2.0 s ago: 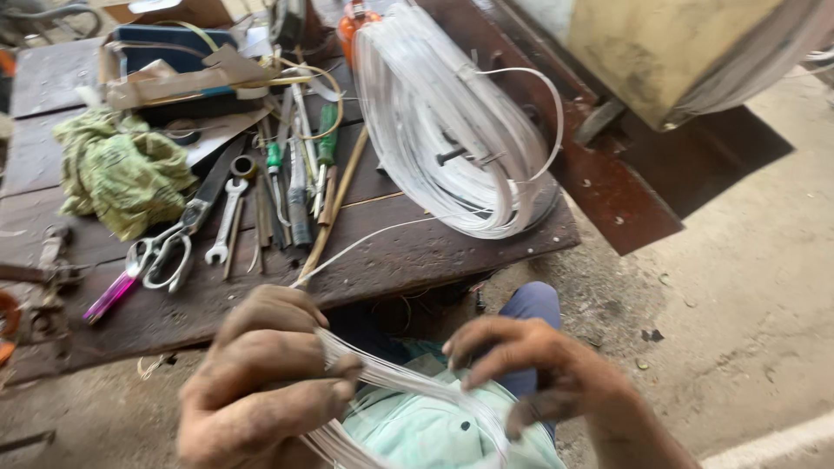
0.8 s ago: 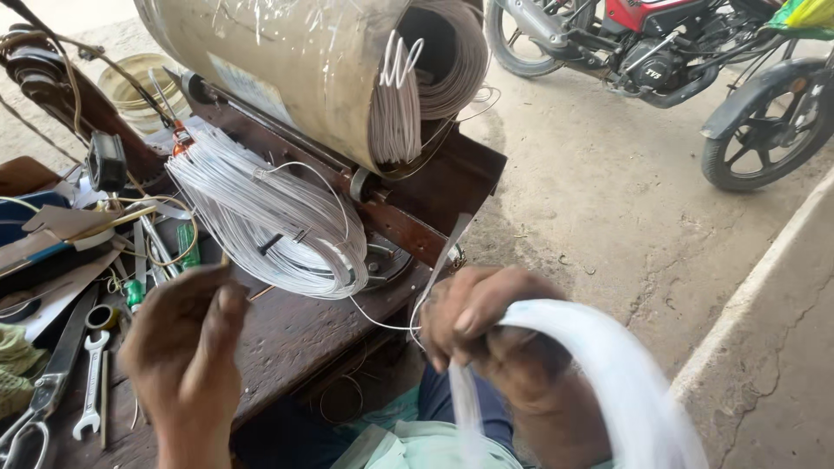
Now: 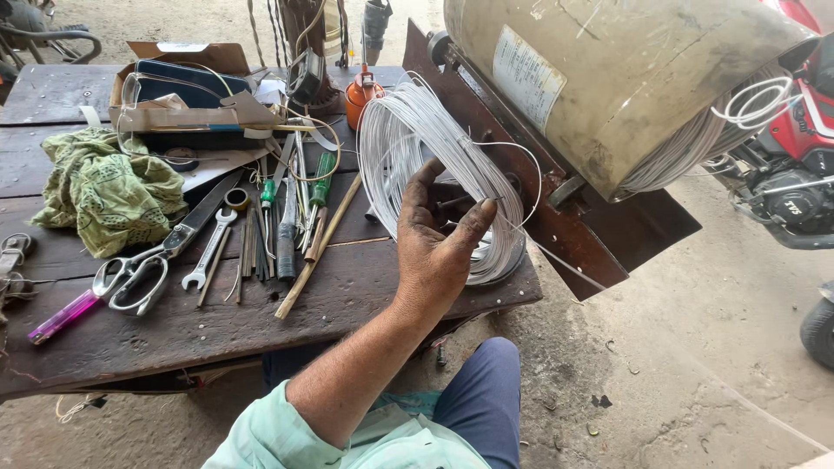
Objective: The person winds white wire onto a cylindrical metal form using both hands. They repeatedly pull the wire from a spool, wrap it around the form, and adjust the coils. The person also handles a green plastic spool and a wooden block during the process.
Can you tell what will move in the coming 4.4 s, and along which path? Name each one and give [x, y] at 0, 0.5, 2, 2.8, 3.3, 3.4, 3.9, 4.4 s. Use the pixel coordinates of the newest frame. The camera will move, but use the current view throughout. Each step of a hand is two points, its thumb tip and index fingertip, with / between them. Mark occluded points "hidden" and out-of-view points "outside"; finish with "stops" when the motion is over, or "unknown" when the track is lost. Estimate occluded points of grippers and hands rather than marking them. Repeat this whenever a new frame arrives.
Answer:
small white wire coil: outside outside [531, 388] [524, 393] [534, 357] [551, 360] [610, 390] [550, 400]
left hand: [488, 209]/[449, 164] [449, 249]/[443, 203] [476, 323]/[496, 319] [426, 348]/[422, 347] [245, 271]/[239, 267] [257, 265]/[247, 258] [283, 239]/[296, 223] [304, 236]/[305, 231]
right hand: outside outside [563, 329]/[555, 314] [578, 356]/[575, 344] [581, 333]/[580, 318] [598, 332]/[596, 319] [631, 342]/[624, 323] [596, 363]/[583, 348]

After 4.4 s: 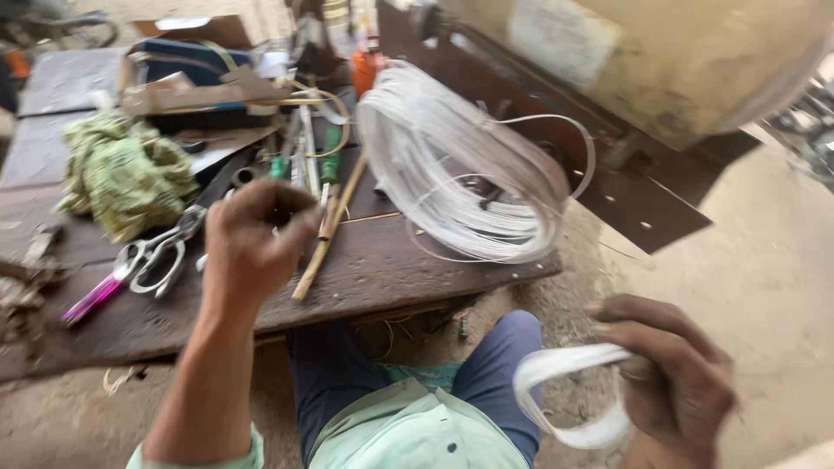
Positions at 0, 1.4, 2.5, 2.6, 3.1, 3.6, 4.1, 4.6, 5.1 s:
small white wire coil: [573, 384] [535, 344] [544, 348] [544, 340] [536, 339] [552, 345] [519, 362] [529, 363] [529, 380]
left hand: [314, 215]/[314, 210] [528, 298]/[523, 274] [536, 325]/[537, 282] [543, 338]/[546, 287] [543, 358]/[551, 329] [540, 352]/[556, 319] [546, 336]/[551, 308] [526, 345]/[528, 302] [522, 327]/[530, 301]
right hand: [625, 346]/[611, 329] [514, 347]/[545, 308] [533, 351]/[551, 321] [538, 354]/[560, 324] [553, 348]/[569, 320] [554, 355]/[554, 328] [585, 346]/[570, 318] [553, 322]/[551, 312] [554, 315]/[556, 309]

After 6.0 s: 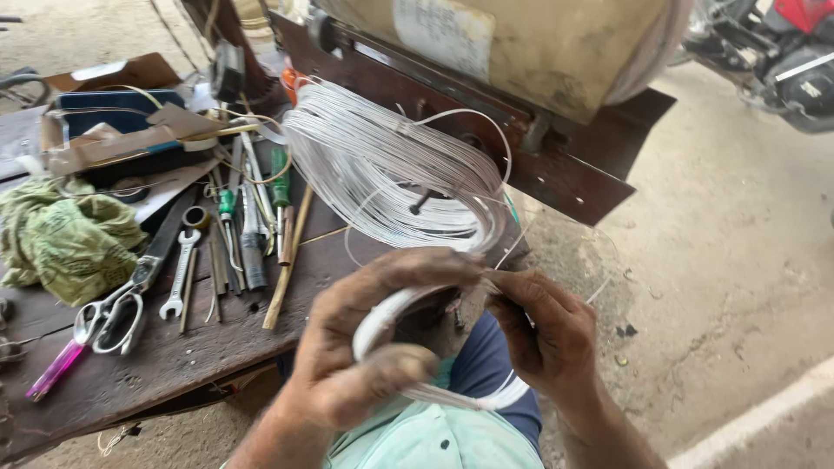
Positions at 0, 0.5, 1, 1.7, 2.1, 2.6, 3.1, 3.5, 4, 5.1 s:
small white wire coil: [424, 345] [400, 327] [358, 341] [323, 348] [391, 346] [600, 336] outside [718, 281] [554, 270] [578, 292]
cylindrical metal motor stator: [508, 46] [508, 46] [508, 46] [508, 46] [508, 46] [508, 46] outside outside outside outside
brown metal swivel stand: [560, 163] [560, 163] [560, 163] [560, 163] [560, 163] [560, 163] [562, 133] [530, 180] [495, 197] [493, 203]
left hand: [412, 381]/[450, 289] [279, 351]/[346, 326] [181, 347]/[256, 322] [125, 356]/[222, 315] [200, 426]/[343, 357] [465, 206]/[549, 240] [659, 225]/[656, 145] [550, 251]/[529, 232] [477, 264]/[440, 246] [460, 82]/[454, 86]
right hand: [493, 300]/[494, 280] [448, 413]/[522, 295] [473, 417]/[525, 364] [482, 371]/[486, 361] [534, 415]/[531, 391] [590, 340]/[648, 301] outside outside/[806, 234] [621, 193]/[619, 172] [623, 342]/[630, 306]

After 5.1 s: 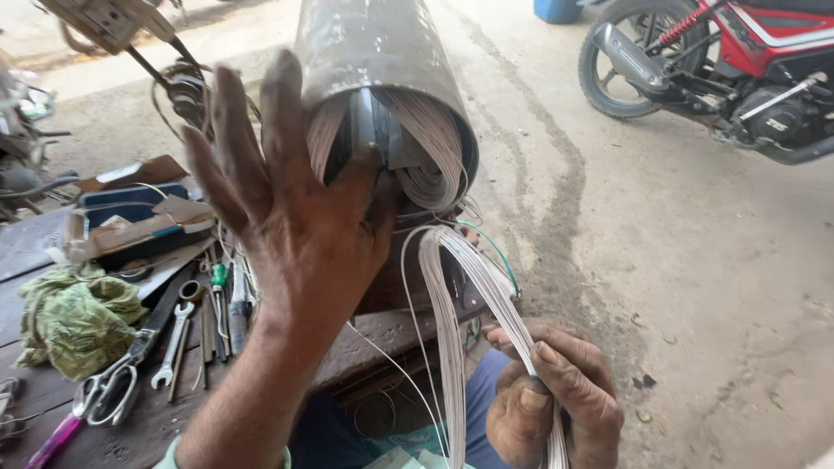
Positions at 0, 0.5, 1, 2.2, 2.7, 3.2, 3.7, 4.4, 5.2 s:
small white wire coil: [489, 339] [484, 340] [495, 344] [502, 349] [512, 367] [501, 363] [460, 341] [413, 375] [397, 389]
left hand: [376, 173]/[371, 177] [353, 233]/[348, 179] [387, 249]/[367, 164] [379, 167]/[360, 177] [379, 172]/[365, 175] [412, 171]/[414, 150] [455, 338]/[410, 300] [385, 322]/[358, 273] [361, 297]/[336, 278]
right hand: [530, 382]/[533, 349] [522, 369]/[525, 340] [522, 367]/[528, 343] [548, 352]/[541, 324] [542, 376]/[545, 348] [546, 373]/[544, 335] [511, 309]/[503, 285] [446, 262]/[455, 256] [420, 324]/[443, 301]

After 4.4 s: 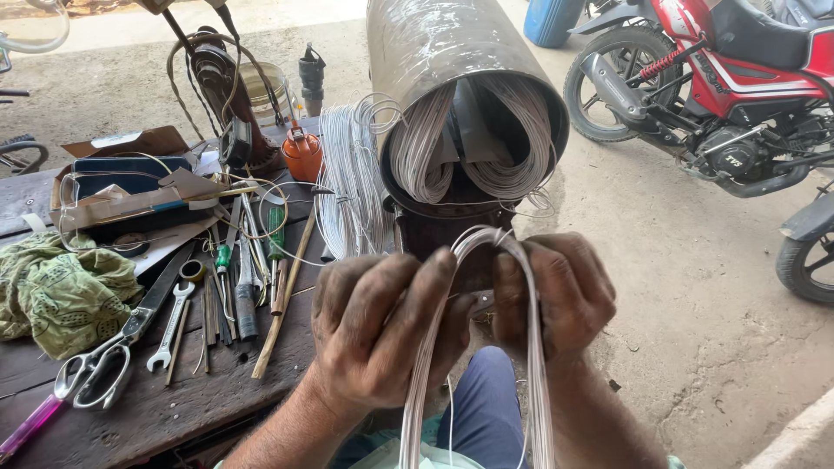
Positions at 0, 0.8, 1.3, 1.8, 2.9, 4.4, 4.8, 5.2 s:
small white wire coil: [480, 352] [464, 363] [484, 333] [501, 334] [460, 338] [477, 279] [483, 274] [485, 268]
left hand: [462, 299]/[446, 251] [433, 276]/[415, 256] [425, 248]/[418, 207] [440, 268]/[401, 215] [365, 209]/[415, 195] [414, 229]/[412, 196] [421, 230]/[408, 217] [418, 254]/[413, 204]
right hand: [506, 251]/[508, 246] [482, 306]/[504, 286] [496, 221]/[512, 213] [544, 274]/[537, 266] [491, 308]/[493, 309] [494, 232]/[509, 206] [514, 231]/[513, 213] [510, 258]/[515, 225]

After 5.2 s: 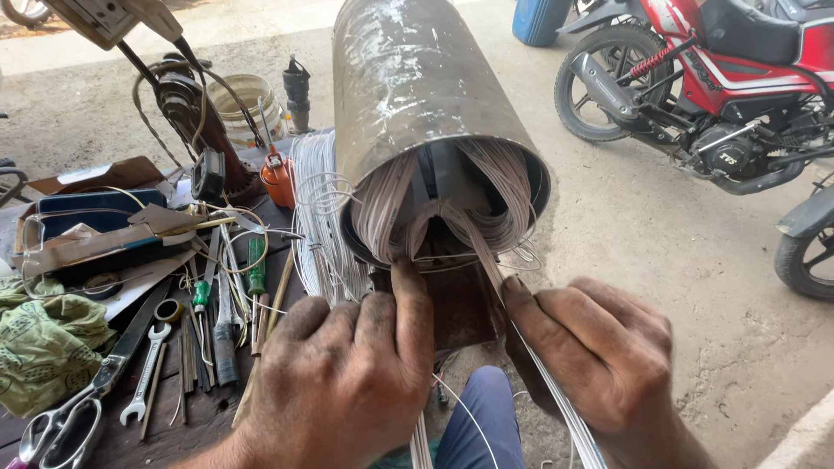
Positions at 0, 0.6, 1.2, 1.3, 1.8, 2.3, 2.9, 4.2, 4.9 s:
small white wire coil: [476, 339] [480, 340] [468, 336] [473, 334] [476, 321] [384, 344] [424, 358] [478, 357] [454, 409]
cylindrical metal motor stator: [433, 124] [433, 124] [433, 124] [433, 124] [433, 124] [407, 118] [405, 125] [399, 127] [382, 108]
brown metal swivel stand: [456, 306] [456, 306] [456, 306] [456, 306] [456, 306] [404, 301] [411, 312] [443, 317] [438, 313]
left hand: [397, 323]/[389, 264] [373, 284]/[368, 285] [403, 278]/[379, 230] [392, 275]/[380, 237] [402, 305]/[381, 271] [343, 271]/[328, 213] [348, 255]/[349, 259] [381, 289]/[367, 286] [368, 311]/[359, 305]
right hand: [505, 323]/[510, 287] [511, 267]/[498, 237] [512, 271]/[489, 217] [499, 294]/[494, 225] [507, 257]/[478, 184] [468, 277]/[438, 223] [470, 293]/[459, 221] [517, 289]/[495, 214] [499, 242]/[548, 182]

